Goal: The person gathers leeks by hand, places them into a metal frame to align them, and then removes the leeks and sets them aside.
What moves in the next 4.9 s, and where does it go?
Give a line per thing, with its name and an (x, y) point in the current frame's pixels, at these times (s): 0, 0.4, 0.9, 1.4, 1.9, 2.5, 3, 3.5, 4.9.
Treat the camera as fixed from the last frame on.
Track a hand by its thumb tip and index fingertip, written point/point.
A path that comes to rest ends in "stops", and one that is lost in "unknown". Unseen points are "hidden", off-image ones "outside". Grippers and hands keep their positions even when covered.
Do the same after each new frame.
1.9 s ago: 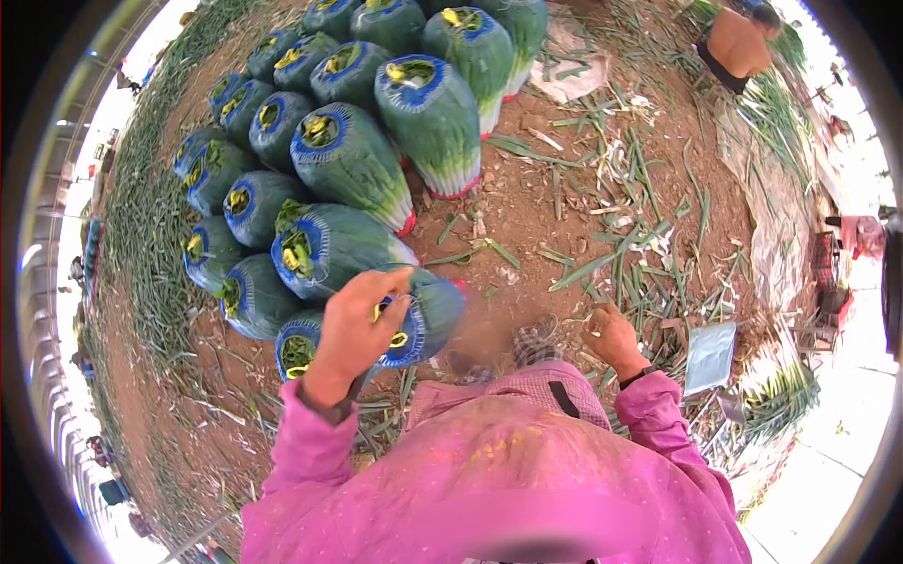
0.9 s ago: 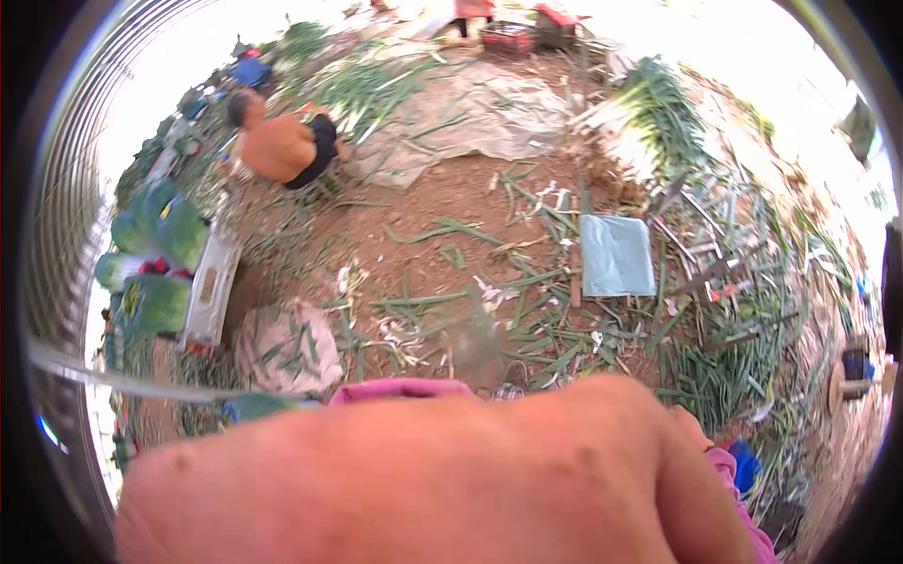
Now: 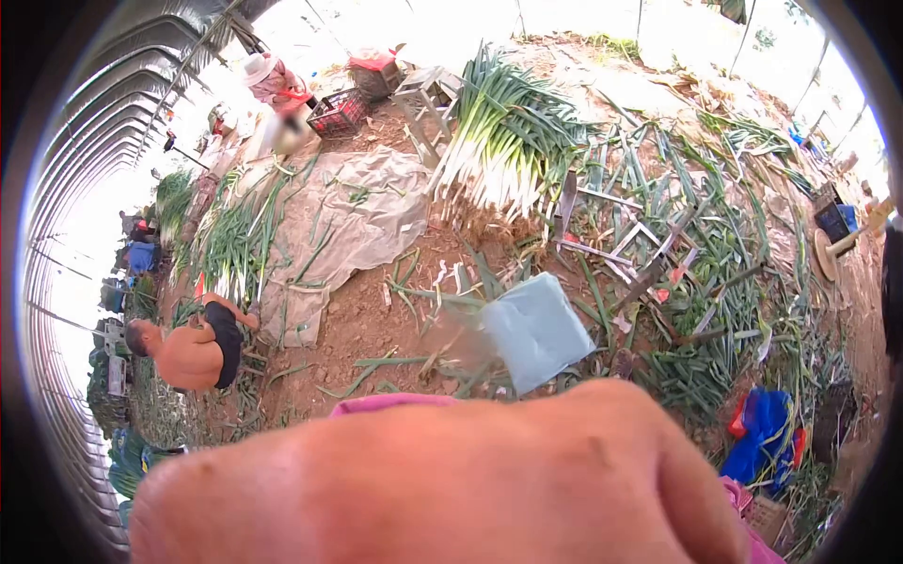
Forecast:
left hand: outside (791, 183)/(786, 184) (723, 57)/(721, 61) (644, 32)/(644, 37) (658, 140)/(657, 144) (621, 184)/(620, 188) (569, 200)/(567, 195) (550, 198)/(550, 189) (581, 164)/(579, 153)
right hand: (676, 474)/(678, 475) (747, 309)/(746, 313) (746, 354)/(746, 362) (687, 210)/(688, 210) (646, 222)/(649, 219) (639, 240)/(640, 239) (630, 265)/(657, 262) (605, 260)/(629, 253) (688, 229)/(699, 222)

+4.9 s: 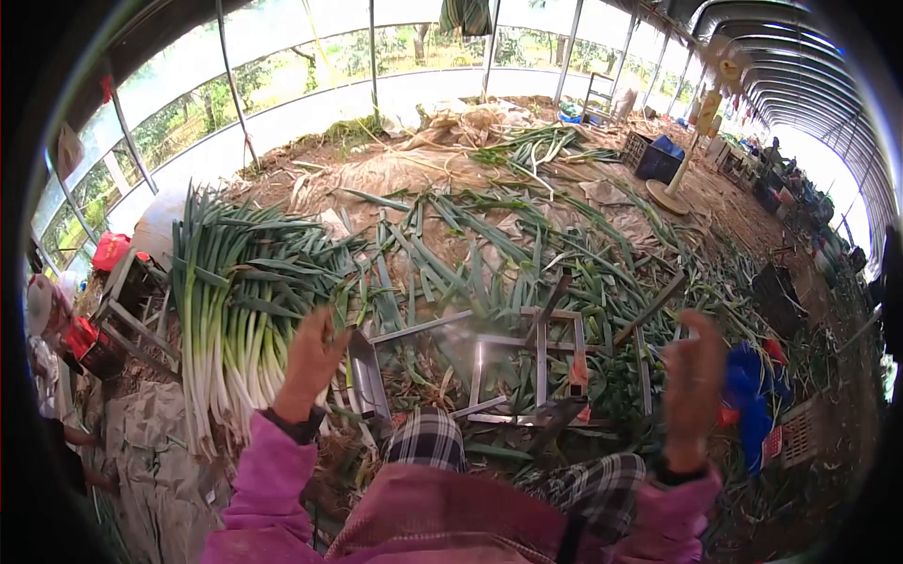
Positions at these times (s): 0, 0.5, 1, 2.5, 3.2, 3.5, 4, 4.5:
left hand: (348, 337)/(332, 314) (361, 394)/(354, 398) (341, 373)/(337, 377) (362, 354)/(357, 356) (398, 352)/(389, 356) (398, 349)/(394, 345) stops
right hand: (671, 350)/(684, 320) (560, 365)/(558, 369) stops

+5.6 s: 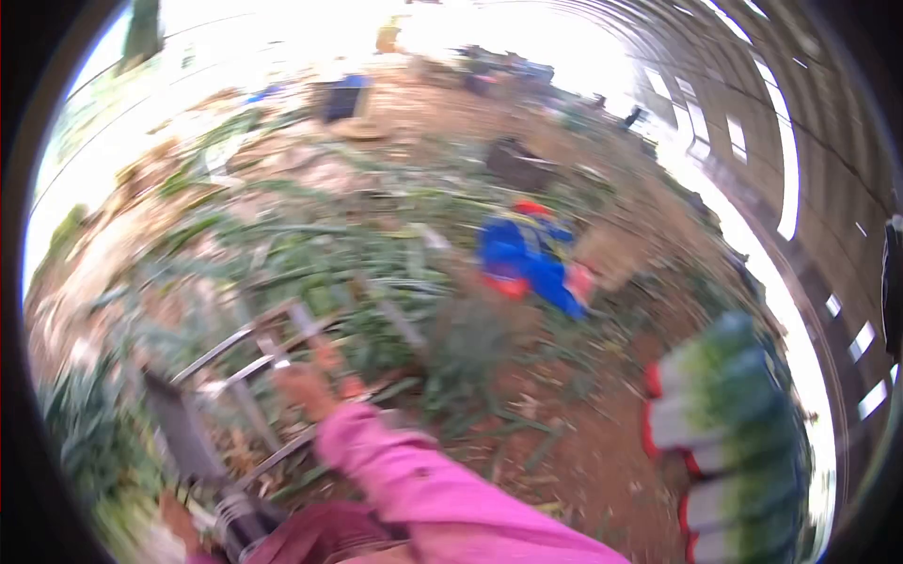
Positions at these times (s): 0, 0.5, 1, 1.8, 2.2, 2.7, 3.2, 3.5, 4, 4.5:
left hand: (175, 490)/(171, 479) (174, 487)/(176, 490) (276, 442)/(273, 416) outside outside unknown
right hand: (274, 376)/(275, 385) (260, 400)/(269, 411) (284, 405)/(280, 400) (293, 490)/(295, 490) (244, 499)/(238, 477) (229, 468)/(230, 454) (250, 451)/(246, 441) (216, 476)/(213, 467) (138, 522)/(129, 515) unknown

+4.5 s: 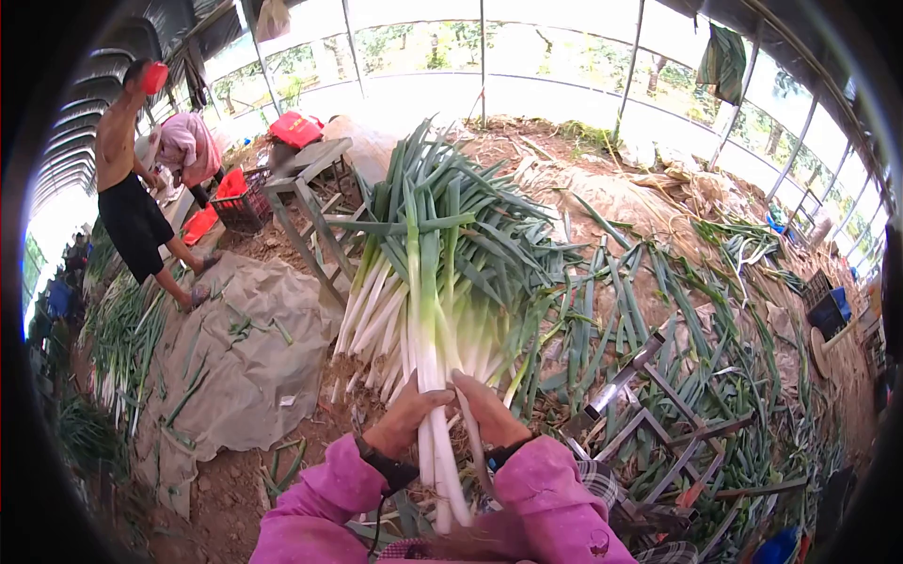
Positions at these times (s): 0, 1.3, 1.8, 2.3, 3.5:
bunch of leeks: (427, 317) (707, 475) (684, 452) stops
bunch of leeks: hidden hidden hidden (391, 239) (462, 287)
left hand: (452, 395)/(453, 374) (713, 446)/(719, 444) (477, 340)/(461, 329) (387, 302)/(375, 291) (471, 382)/(470, 345)
right hand: (457, 369)/(440, 383) (752, 501)/(745, 488) (704, 474)/(693, 475) (684, 456)/(681, 459) (743, 431)/(732, 425)

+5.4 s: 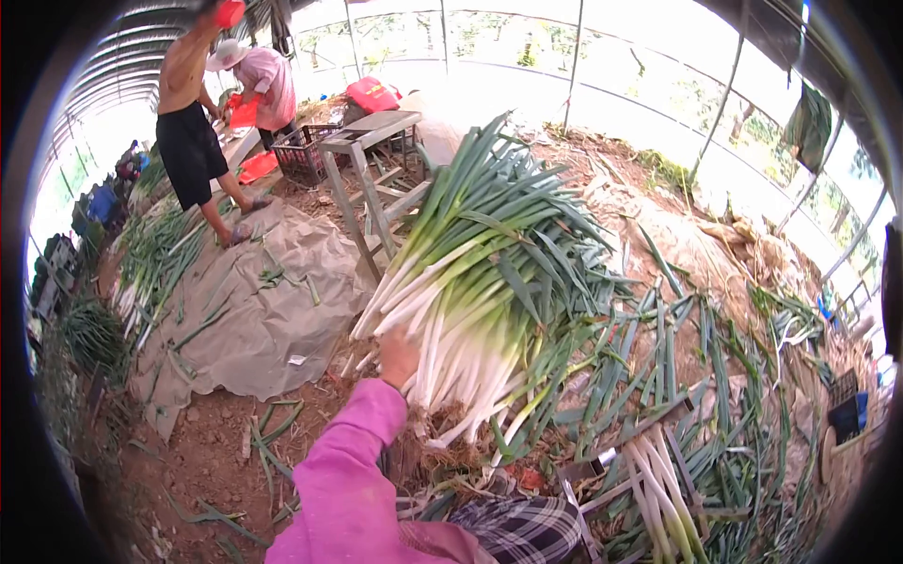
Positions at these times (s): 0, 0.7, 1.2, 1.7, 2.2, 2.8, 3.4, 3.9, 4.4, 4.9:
bunch of leeks: (420, 254) (426, 235) (437, 274) (429, 270) (440, 266) (452, 305) (438, 450) outside outside (684, 563)
left hand: (401, 330)/(394, 321) (387, 311)/(389, 299) (423, 357)/(410, 336) (420, 336)/(408, 309) (430, 343)/(418, 321) (431, 381)/(436, 372) outside/(396, 535) outside (697, 552)/(713, 548) (665, 508)/(674, 504)

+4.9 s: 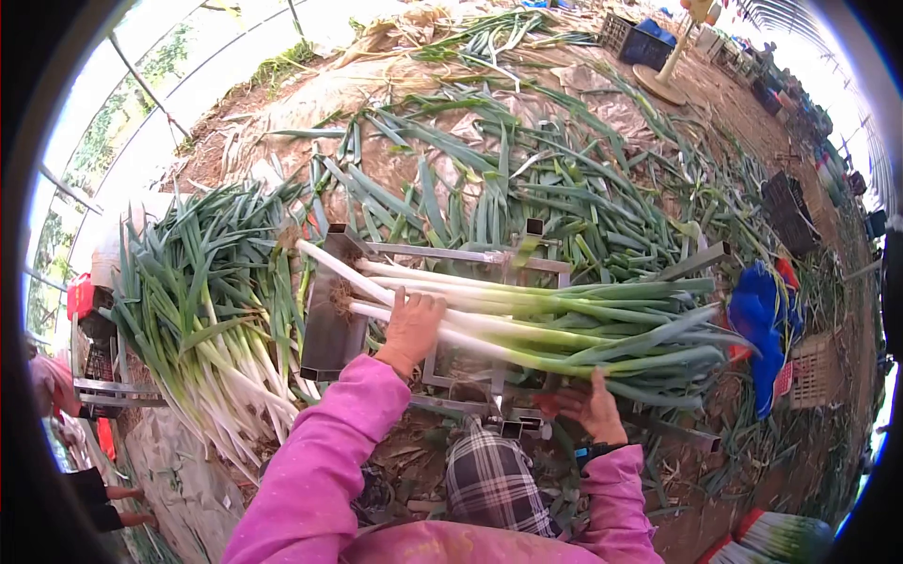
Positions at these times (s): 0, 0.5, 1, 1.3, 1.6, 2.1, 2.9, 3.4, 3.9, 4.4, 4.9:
bunch of leeks: (529, 338) (535, 312) (522, 352) (514, 347) (510, 333) (528, 355) (512, 349) (536, 358) (521, 351) stops
left hand: (433, 318)/(441, 303) (450, 321)/(464, 307) (427, 377)/(432, 362) (425, 351)/(434, 333) (413, 378)/(419, 364) (441, 350)/(448, 339) (442, 352)/(436, 343) (471, 364)/(482, 359) (404, 349)/(412, 336) (467, 363)/(475, 353) (447, 370)/(442, 348)
right hand: (595, 371)/(572, 380) (607, 327)/(577, 334) (549, 403)/(558, 392) (543, 394)/(547, 375) (534, 400)/(536, 391) (535, 403)/(533, 392) (543, 400)/(539, 393) (525, 398)/(520, 378) (522, 400)/(520, 381) (524, 398)/(521, 378) (525, 393)/(521, 371)

